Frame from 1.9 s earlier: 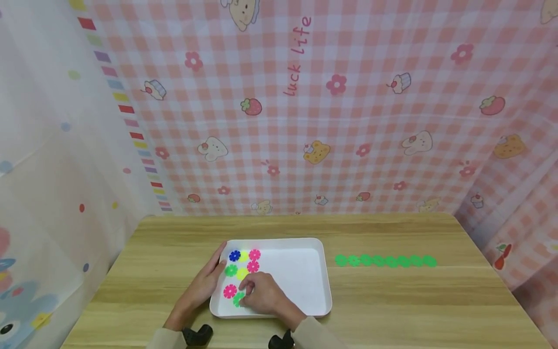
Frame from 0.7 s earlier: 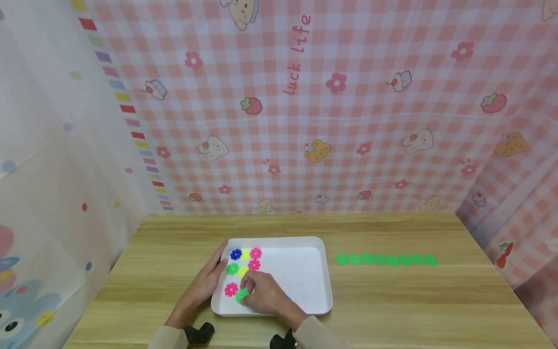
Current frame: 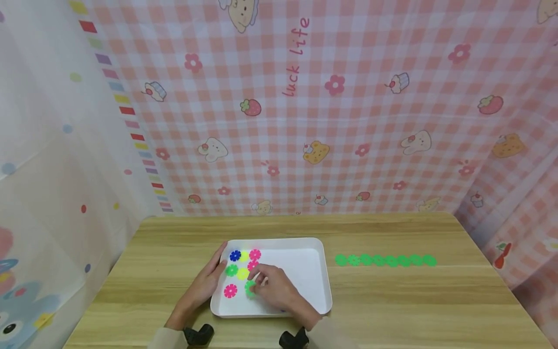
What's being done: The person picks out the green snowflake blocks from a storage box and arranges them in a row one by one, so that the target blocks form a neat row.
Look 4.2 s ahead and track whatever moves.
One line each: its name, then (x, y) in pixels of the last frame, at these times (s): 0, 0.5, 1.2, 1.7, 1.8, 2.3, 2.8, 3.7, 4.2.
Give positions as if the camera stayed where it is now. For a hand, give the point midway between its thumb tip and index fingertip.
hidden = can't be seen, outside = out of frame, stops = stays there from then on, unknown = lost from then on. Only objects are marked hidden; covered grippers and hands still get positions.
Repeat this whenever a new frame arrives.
green snowflake block: (251, 288) (273, 275) (327, 252) (381, 246) (392, 248) (439, 249) (447, 257) (443, 258) (442, 259)
right hand: (250, 280) (271, 266) (323, 244) (375, 239) (386, 238) (429, 242) (440, 250) stops

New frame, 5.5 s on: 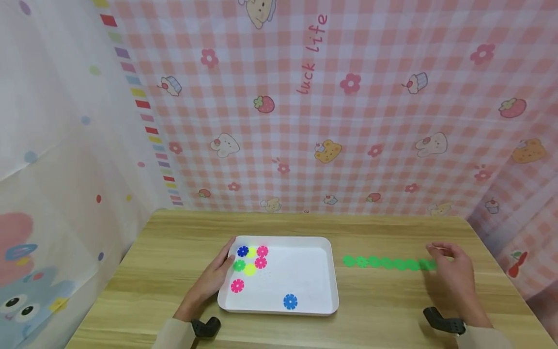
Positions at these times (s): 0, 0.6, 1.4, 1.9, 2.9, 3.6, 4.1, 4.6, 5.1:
green snowflake block: (240, 266) (240, 266) (240, 266) (240, 266) (239, 265) (244, 264) (255, 254) (277, 243) (311, 234)
right hand: (421, 241) (328, 236) (253, 244) (242, 256) (241, 261) (245, 257) (256, 249) (275, 238) (309, 229)

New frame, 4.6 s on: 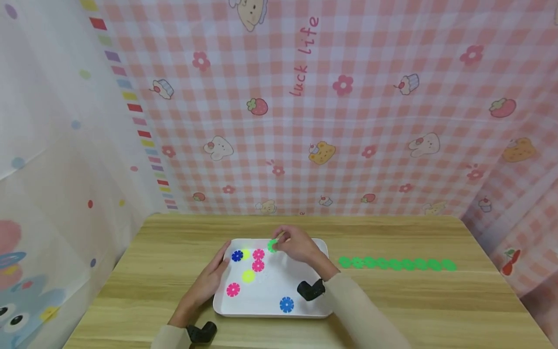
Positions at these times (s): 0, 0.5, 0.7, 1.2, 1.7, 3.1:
green snowflake block: (273, 245) (307, 236) (328, 234) (397, 236) (452, 251) (463, 263)
right hand: (271, 240) (304, 231) (325, 229) (391, 230) (442, 244) (458, 258)

